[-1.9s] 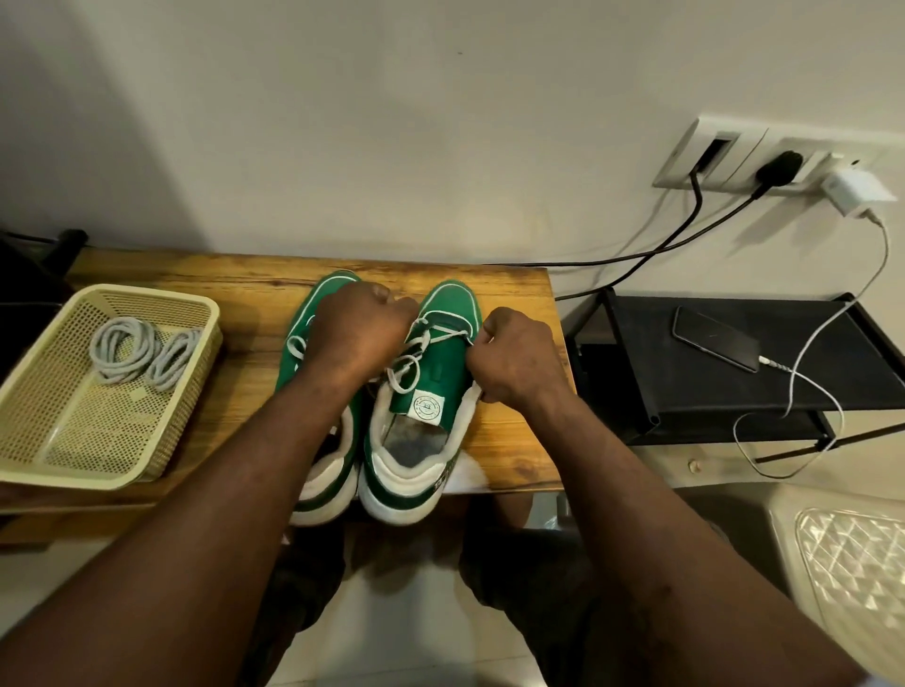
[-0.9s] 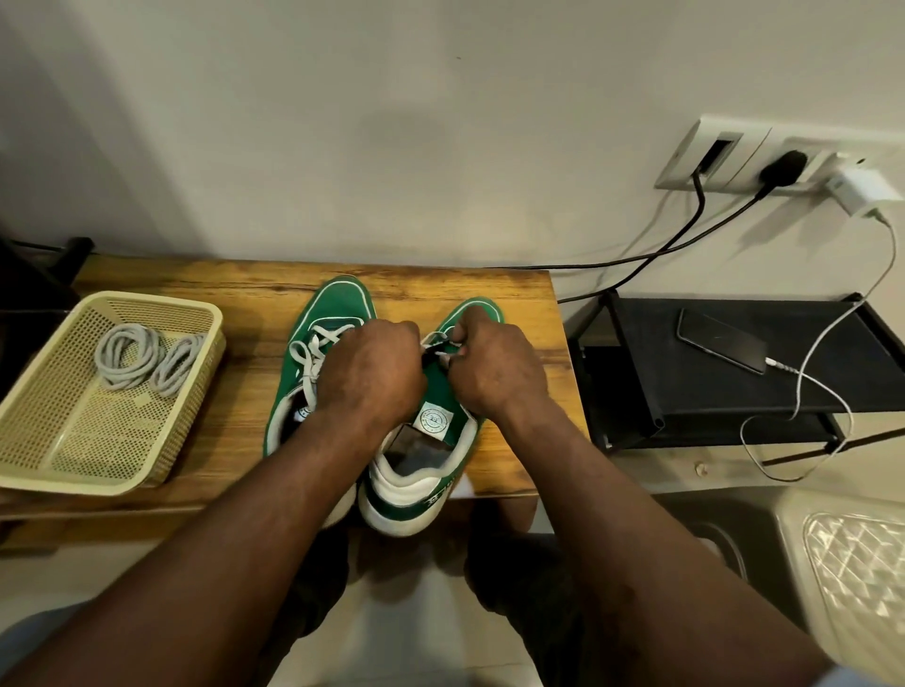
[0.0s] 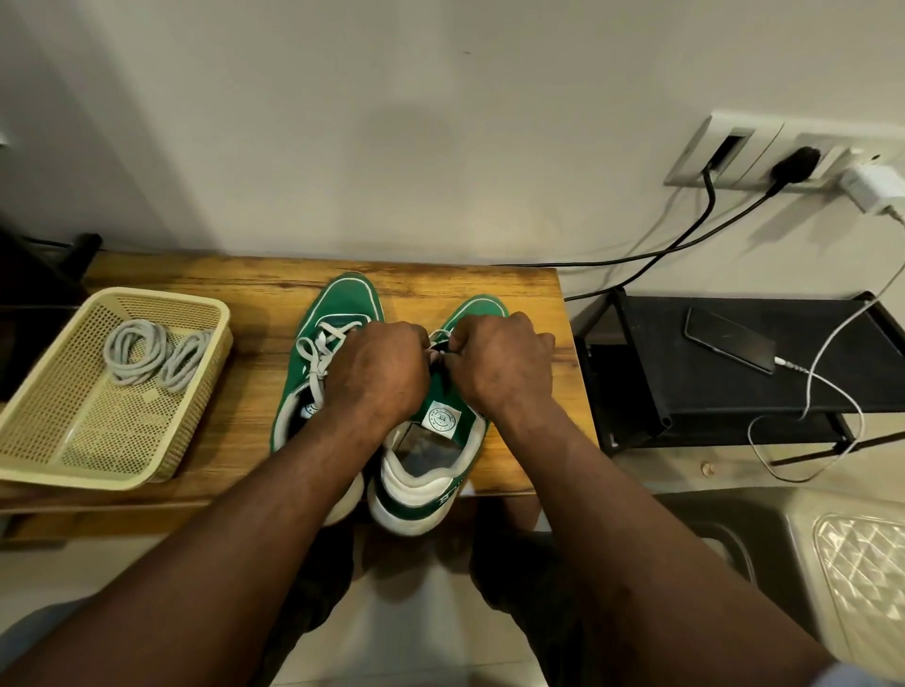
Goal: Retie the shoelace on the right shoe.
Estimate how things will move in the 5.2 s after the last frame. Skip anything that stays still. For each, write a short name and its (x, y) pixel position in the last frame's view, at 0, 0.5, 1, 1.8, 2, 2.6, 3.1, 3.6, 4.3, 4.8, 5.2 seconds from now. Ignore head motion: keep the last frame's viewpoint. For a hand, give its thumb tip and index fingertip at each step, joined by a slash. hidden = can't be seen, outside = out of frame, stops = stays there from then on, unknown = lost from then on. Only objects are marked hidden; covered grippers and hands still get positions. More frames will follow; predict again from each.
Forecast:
white shoelace: (438, 343) (471, 327) (448, 351) (474, 359) (455, 349) (439, 354) (476, 383) (478, 392) (481, 378) (485, 384) (510, 365)
left hand: (432, 347)/(426, 346) (423, 349)/(415, 353) (439, 350)/(434, 353) (428, 352)/(427, 356) (443, 347)/(431, 349) (423, 357)/(411, 351) (434, 350)/(430, 348) (427, 356)/(422, 360) (432, 348)/(430, 350) (424, 361)/(411, 366) (428, 356)/(428, 354)
right hand: (446, 343)/(456, 339) (518, 298)/(515, 306) (456, 350)/(463, 363) (496, 375)/(508, 366) (478, 326)/(459, 332) (460, 367)/(454, 377) (478, 371)/(473, 358) (449, 363)/(450, 372) (483, 334)/(480, 325) (449, 362)/(448, 367) (509, 300)/(522, 306)

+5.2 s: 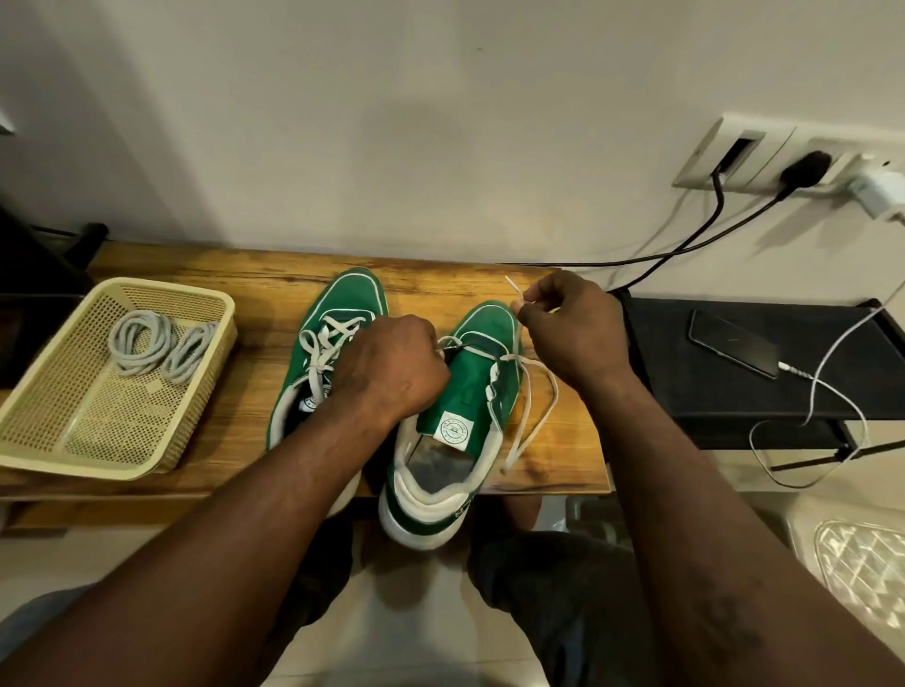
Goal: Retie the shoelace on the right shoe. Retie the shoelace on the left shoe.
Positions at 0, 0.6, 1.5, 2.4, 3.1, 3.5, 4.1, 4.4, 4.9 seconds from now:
white shoelace: (515, 364) (505, 394) (482, 347) (431, 360) (464, 350) (442, 350) (472, 336) (470, 338) (431, 351)
left hand: (433, 352)/(432, 351) (472, 356)/(476, 330) (462, 360)/(466, 335) (458, 315)/(460, 320) (453, 357)/(440, 378) (474, 317)/(455, 346) (456, 349)/(452, 351) (461, 352)/(446, 353) (442, 270)/(449, 270)
right hand: (515, 299)/(527, 304) (486, 363)/(502, 372) (484, 354)/(494, 367) (492, 352)/(495, 363) (486, 349)/(493, 357) (484, 348)/(490, 358) (484, 349)/(487, 363) (477, 348)/(487, 364) (475, 347)/(486, 362)

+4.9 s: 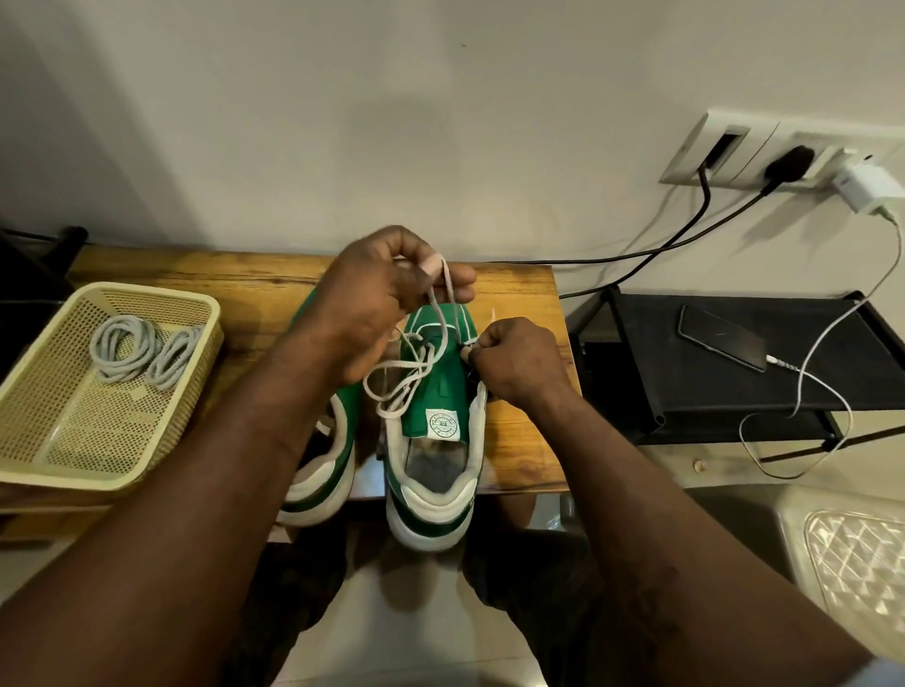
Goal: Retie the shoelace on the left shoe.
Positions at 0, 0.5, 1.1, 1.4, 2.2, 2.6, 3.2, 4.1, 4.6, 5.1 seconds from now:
green and white sneaker: (437, 421) (438, 421) (426, 416) (420, 413) (436, 421) (439, 424) (435, 428) stops
white shoelace: (421, 351) (454, 344) (407, 369) (426, 330) (403, 375) (431, 345) (465, 326) (464, 363) (451, 352) (459, 376)
left hand: (431, 270)/(437, 269) (436, 347)/(430, 339) (416, 288)/(423, 283) (448, 359)/(413, 344) (397, 335)/(397, 346) (419, 320)/(405, 320) (419, 342)/(394, 359) (411, 344)/(390, 361) stops
right hand: (466, 347)/(478, 361) (466, 346)/(476, 362) (467, 351)/(474, 359) (470, 348)/(480, 349) (425, 358)/(434, 368) (425, 335)/(434, 365) (520, 281)/(514, 291) (444, 313)/(447, 323) (450, 353)/(465, 331) (439, 339)/(439, 346)

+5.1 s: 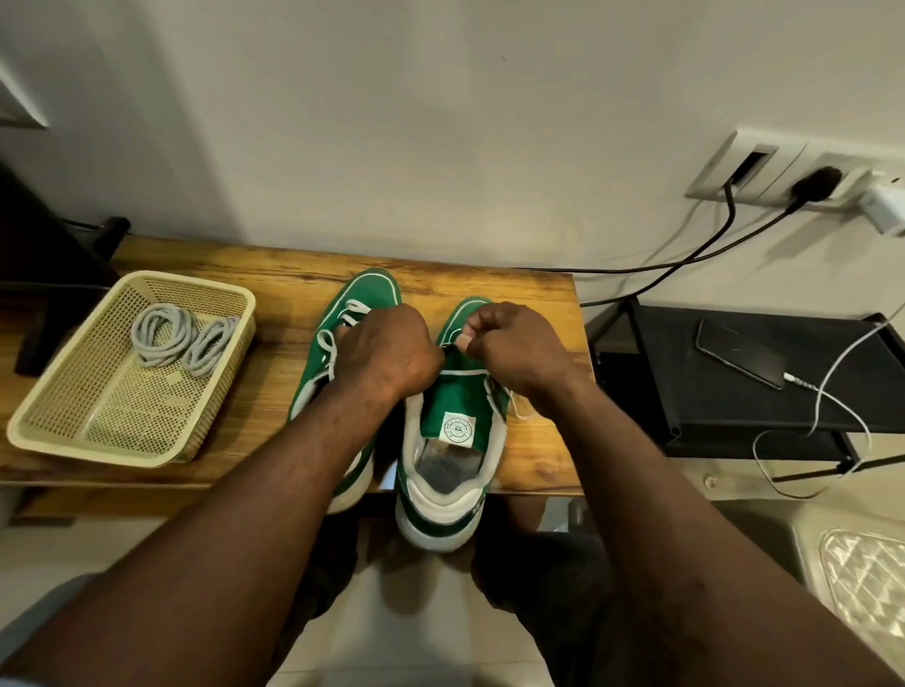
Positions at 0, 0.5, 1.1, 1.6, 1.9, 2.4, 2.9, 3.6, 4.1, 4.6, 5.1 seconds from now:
white shoelace: (484, 377) (507, 371) (486, 376) (517, 363) (516, 358) (517, 344) (472, 388) (451, 403) (501, 381) (509, 357) (481, 381)
left hand: (439, 346)/(421, 358) (437, 347)/(417, 365) (441, 345)/(427, 358) (445, 324)/(424, 339) (419, 249)/(424, 251) (519, 367)/(526, 344) (433, 357)/(441, 384) (443, 328)/(439, 341) (464, 332)/(487, 298) (466, 359)/(503, 364) (474, 361)/(494, 386)
right hand: (465, 339)/(465, 347) (527, 269)/(530, 264) (469, 349)/(473, 360) (498, 300)/(504, 314) (513, 293)/(511, 293) (521, 295)/(527, 301) (514, 391)/(518, 371) (438, 389)/(402, 393) (501, 330)/(442, 303) (517, 306)/(474, 289) (512, 334)/(471, 315)

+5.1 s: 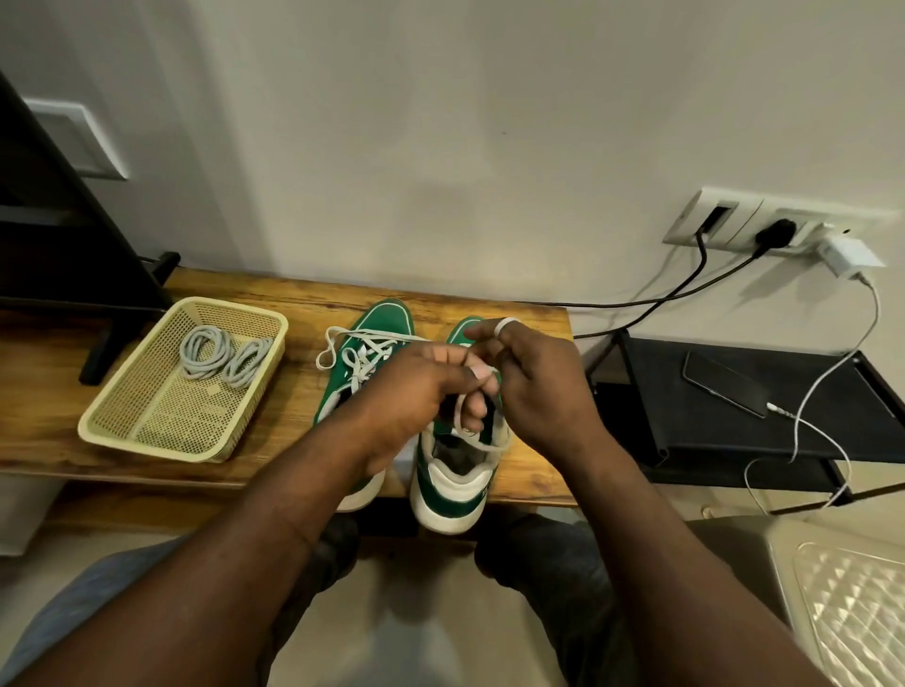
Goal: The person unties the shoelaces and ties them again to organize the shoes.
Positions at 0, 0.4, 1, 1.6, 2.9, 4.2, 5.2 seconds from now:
white shoelace: (481, 390) (446, 358) (443, 360) (512, 356) (467, 344) (465, 371) (451, 354)
left hand: (475, 372)/(491, 392) (422, 328)/(431, 352) (433, 314)/(439, 346) (493, 394)/(483, 421) (440, 318)/(448, 353) (432, 320)/(433, 349) (447, 329)/(452, 345)
right hand: (507, 352)/(474, 336) (458, 362)/(443, 396) (461, 336)/(461, 381) (521, 317)/(496, 305) (541, 282)/(441, 354) (490, 305)/(452, 401) (447, 342)/(455, 394)

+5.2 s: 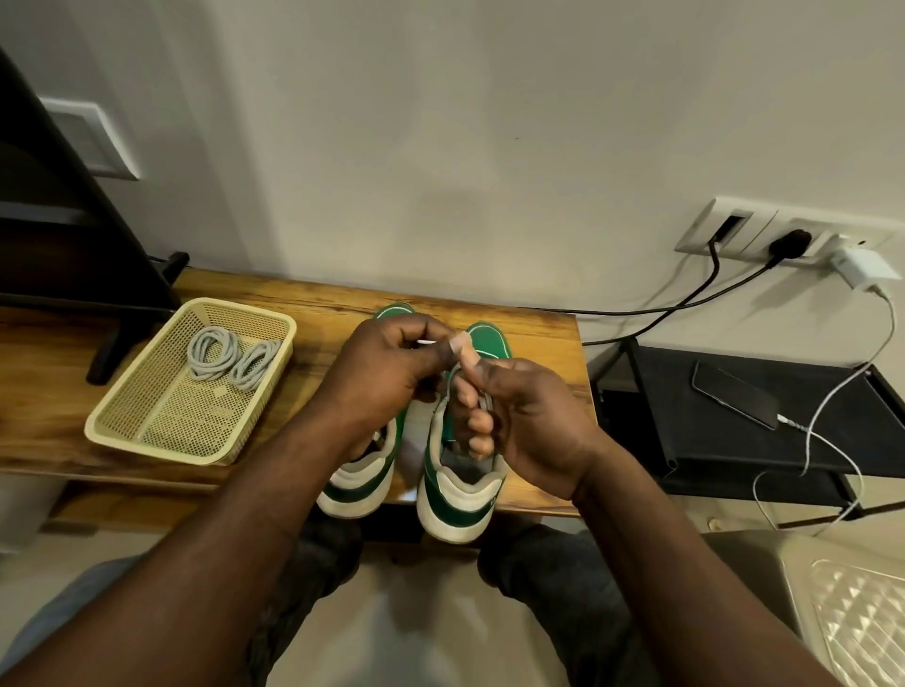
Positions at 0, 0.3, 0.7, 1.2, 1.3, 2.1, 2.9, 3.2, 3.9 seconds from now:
white shoelace: (465, 363) (477, 362) (496, 372) (475, 363) (472, 364) (474, 374) (505, 356) (504, 377) (447, 355)
left hand: (461, 337)/(466, 353) (460, 345)/(479, 361) (475, 359)/(487, 373) (461, 331)/(478, 336) (461, 324)/(476, 326) (460, 363)/(466, 354) (478, 372)/(489, 363) (465, 365)/(485, 358) (412, 344)/(446, 323)
right hand: (462, 350)/(469, 403) (492, 326)/(490, 378) (513, 315)/(495, 383) (496, 320)/(504, 381) (487, 327)/(496, 389) (489, 334)/(490, 396) (539, 303)/(515, 380) (507, 319)/(487, 376) (446, 291)/(428, 337)

